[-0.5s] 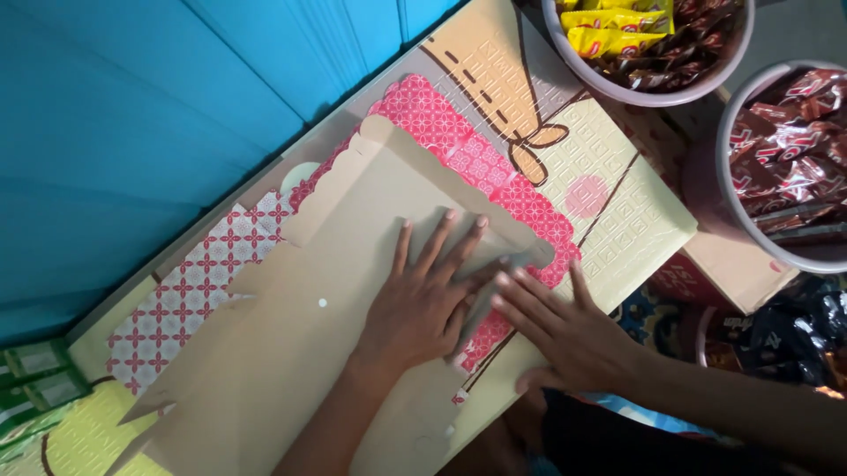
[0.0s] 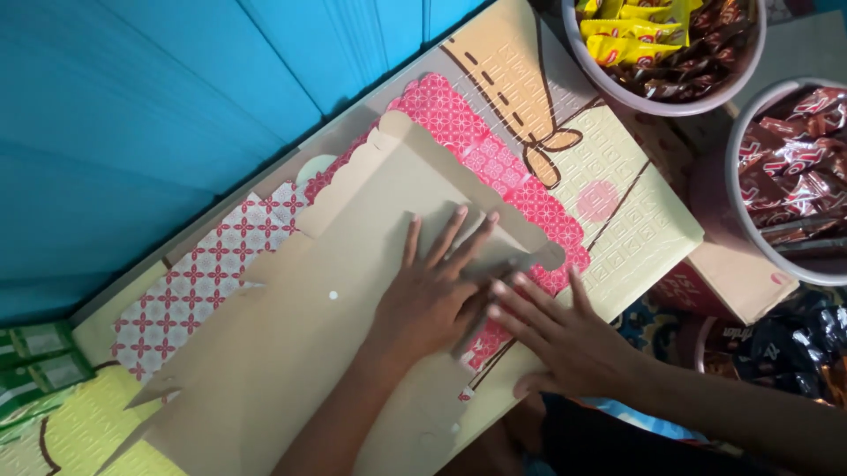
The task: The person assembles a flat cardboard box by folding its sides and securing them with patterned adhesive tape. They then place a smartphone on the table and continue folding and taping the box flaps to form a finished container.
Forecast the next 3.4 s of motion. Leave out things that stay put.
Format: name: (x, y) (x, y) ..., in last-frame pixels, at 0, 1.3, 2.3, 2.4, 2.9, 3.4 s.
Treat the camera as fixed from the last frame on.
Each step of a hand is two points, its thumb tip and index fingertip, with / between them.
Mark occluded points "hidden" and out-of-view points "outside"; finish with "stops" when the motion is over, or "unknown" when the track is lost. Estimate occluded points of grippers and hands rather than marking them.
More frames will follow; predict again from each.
left hand: (496, 293)/(511, 267) (476, 302)/(465, 214) (466, 320)/(455, 217) stops
right hand: (513, 397)/(493, 310) (509, 419)/(490, 322) (498, 405)/(469, 326) (498, 401)/(466, 324) (491, 402)/(468, 323) (493, 416)/(467, 324)

